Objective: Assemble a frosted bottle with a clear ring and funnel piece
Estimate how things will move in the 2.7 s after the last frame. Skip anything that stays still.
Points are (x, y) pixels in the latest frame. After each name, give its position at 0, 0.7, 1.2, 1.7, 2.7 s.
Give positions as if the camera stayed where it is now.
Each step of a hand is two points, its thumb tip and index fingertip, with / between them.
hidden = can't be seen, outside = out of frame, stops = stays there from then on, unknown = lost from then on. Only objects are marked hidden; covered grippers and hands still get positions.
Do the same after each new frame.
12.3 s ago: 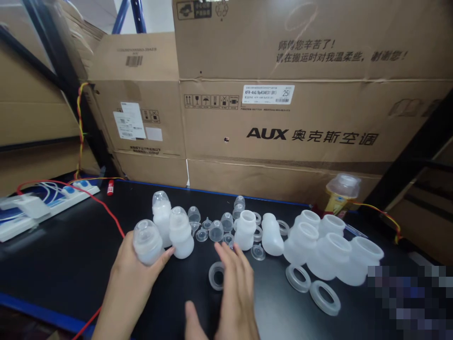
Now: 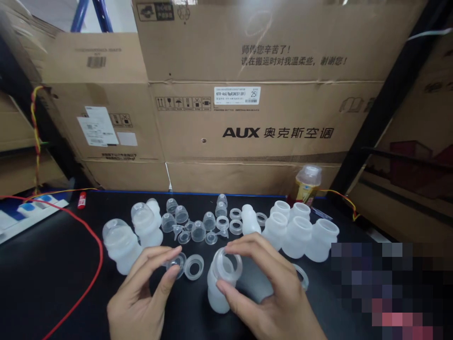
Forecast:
frosted bottle body: (219, 288) (216, 284) (246, 281) (247, 285) (244, 289)
clear screw ring: (228, 265) (217, 266) (249, 264) (249, 269) (247, 275)
clear funnel-shaped nipple: (176, 264) (190, 273) (221, 281) (219, 282) hidden
left hand: (176, 262)/(180, 257) (194, 275)/(198, 268) (217, 282)/(230, 272) (252, 286)/(256, 272) (251, 287)/(262, 269)
right hand: (229, 282)/(227, 261) (216, 287)/(213, 270) (249, 281)/(245, 263) (250, 285)/(256, 257) (238, 297)/(255, 255)

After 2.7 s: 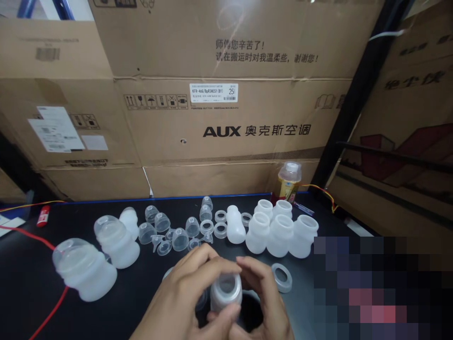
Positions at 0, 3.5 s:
left hand: (230, 301)/(241, 279) (193, 267)/(188, 260)
right hand: (220, 311)/(236, 263) (217, 316)/(215, 272)

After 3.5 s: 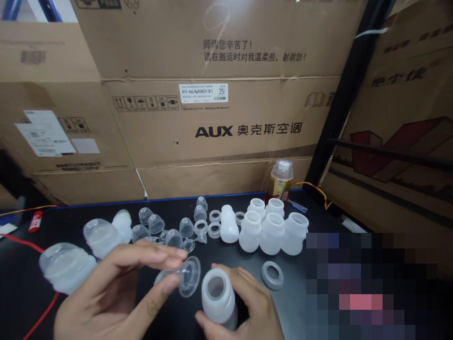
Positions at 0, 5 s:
frosted bottle body: (219, 304) (222, 294)
clear screw ring: (217, 288) (224, 282)
clear funnel-shaped nipple: (187, 276) (220, 273)
clear dome cap: (174, 240) (191, 266)
left hand: (179, 268)/(172, 262) (223, 290)/(224, 264)
right hand: (209, 316)/(206, 272) (223, 294)/(228, 279)

